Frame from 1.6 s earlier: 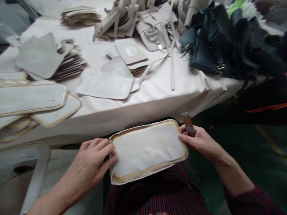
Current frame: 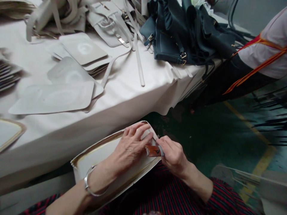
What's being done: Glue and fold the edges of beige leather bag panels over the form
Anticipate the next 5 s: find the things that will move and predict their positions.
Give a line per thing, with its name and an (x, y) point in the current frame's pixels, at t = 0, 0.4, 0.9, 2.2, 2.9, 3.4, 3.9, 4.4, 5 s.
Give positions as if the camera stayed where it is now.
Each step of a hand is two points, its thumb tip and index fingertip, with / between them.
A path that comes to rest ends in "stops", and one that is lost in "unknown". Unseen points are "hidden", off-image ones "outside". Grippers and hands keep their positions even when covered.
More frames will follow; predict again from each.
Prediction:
beige bag body with glued edges on a form: (114, 166) (124, 159) (121, 162) (119, 165) (115, 168) (122, 160) (118, 162) (117, 164) (117, 161)
flat rusty metal tool with taped grip: (155, 151) (154, 127) (139, 125) (141, 143) (105, 112) (133, 89) (151, 181) (148, 195) (138, 184)
left hand: (148, 143)/(154, 135) (124, 142)/(124, 131) (84, 151)/(93, 143) (83, 170)/(92, 151) (107, 157)/(111, 140) (109, 146)/(117, 136) (118, 187)/(120, 167) (104, 205)/(108, 203) (115, 210)/(121, 187)
right hand: (163, 147)/(152, 142) (146, 133)/(151, 129) (139, 124)/(133, 127) (140, 131)/(135, 131) (80, 113)/(106, 127) (126, 103)/(138, 110) (144, 167)/(142, 159) (143, 177)/(145, 177) (141, 169)/(144, 168)

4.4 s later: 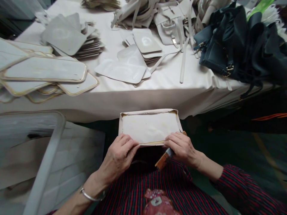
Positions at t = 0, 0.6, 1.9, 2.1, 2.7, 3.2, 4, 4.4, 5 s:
flat rusty metal tool with taped grip: (166, 158) (159, 149) (191, 134) (189, 133) (199, 122) (189, 115) (173, 104) (173, 102) (131, 105)
left hand: (137, 147)/(139, 148) (140, 156)/(148, 144) (178, 137)/(176, 138) (177, 137)/(177, 137) (180, 140)/(177, 130) (178, 130)/(179, 126) (169, 121)/(172, 115) (170, 119)/(174, 112) (126, 115)/(118, 110)
right hand: (166, 144)/(166, 147) (164, 140)/(165, 142) (194, 126)/(190, 131) (190, 125)/(187, 129) (204, 115)/(199, 119) unknown

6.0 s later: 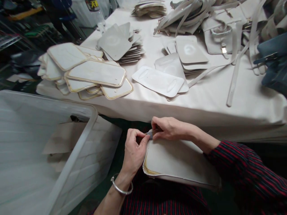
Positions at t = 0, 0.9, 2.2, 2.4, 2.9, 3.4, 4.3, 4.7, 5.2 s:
beige bag body with glued edges on a form: (179, 160) (175, 160) (186, 161) (184, 161) (182, 163) (178, 170) (187, 164) (186, 160) (192, 155)
flat rusty metal tool with taped grip: (151, 133) (160, 111) (164, 167) (165, 167) (166, 168) (211, 195) (259, 133) (226, 121) (170, 87)
left hand: (148, 135)/(144, 137) (150, 136)/(151, 130) (147, 164)/(148, 159) (146, 166)/(146, 160) (147, 161)/(144, 161) (146, 164)/(143, 161) (190, 175)/(181, 137) (190, 180)/(183, 139) (188, 177)/(182, 139)
right hand: (154, 139)/(156, 131) (153, 118)/(154, 121) (155, 170)/(154, 182) (154, 169)/(153, 182) (152, 166)/(151, 181) (181, 186)/(172, 184) (233, 124)/(220, 143) (194, 117)/(194, 133) (178, 96)/(175, 84)

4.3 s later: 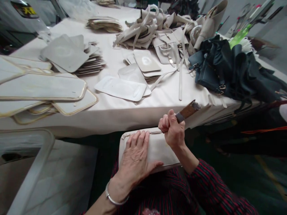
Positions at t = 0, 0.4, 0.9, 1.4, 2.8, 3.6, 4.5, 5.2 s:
beige bag body with glued edges on a form: (152, 150) (151, 148) (155, 142) (158, 145) (165, 166) (165, 166) (165, 166) hidden
flat rusty metal tool with taped grip: (186, 112) (172, 110) (133, 92) (135, 73) (207, 119) (185, 126) (188, 126) (188, 124)
beige leather panel with stitched ovals: (121, 88) (121, 88) (118, 86) (119, 78) (144, 126) (152, 153) (156, 149) (150, 146)
left hand: (161, 161)/(149, 132) (162, 165)/(151, 133) (161, 163)/(150, 134) (162, 160)/(155, 133) (125, 127)/(125, 121) (126, 139)/(120, 136) (125, 135)/(123, 134) unknown
right hand: (172, 110)/(172, 127) (151, 112)/(156, 125) (142, 98)/(137, 89) (137, 82)/(142, 84) (194, 123)/(191, 123) (178, 131)/(176, 127) (175, 132)/(176, 129) (178, 128)/(176, 127)

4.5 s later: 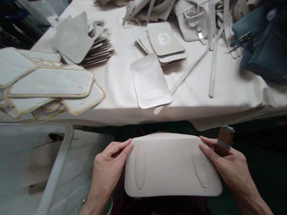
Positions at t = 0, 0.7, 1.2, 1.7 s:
flat rusty metal tool with taped grip: (224, 142) (226, 140) (222, 142) (178, 176)
beige leather panel with stitched ovals: (172, 166) (165, 163) (170, 167) (172, 165)
right hand: (201, 147)/(202, 140) (206, 143)/(203, 140) (207, 145)/(201, 137) (182, 188)/(189, 166)

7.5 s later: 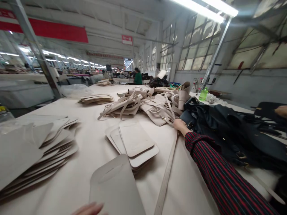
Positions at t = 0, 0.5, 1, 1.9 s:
stack of small beige panels: (135, 142) (132, 139) (121, 137) (114, 167)
beige bag with long straps and buckle: (158, 111) (162, 118) (171, 137) (217, 148)
right hand: (173, 122)/(176, 121) (188, 111)/(189, 115) (232, 154)/(231, 155) (258, 153)/(259, 150)

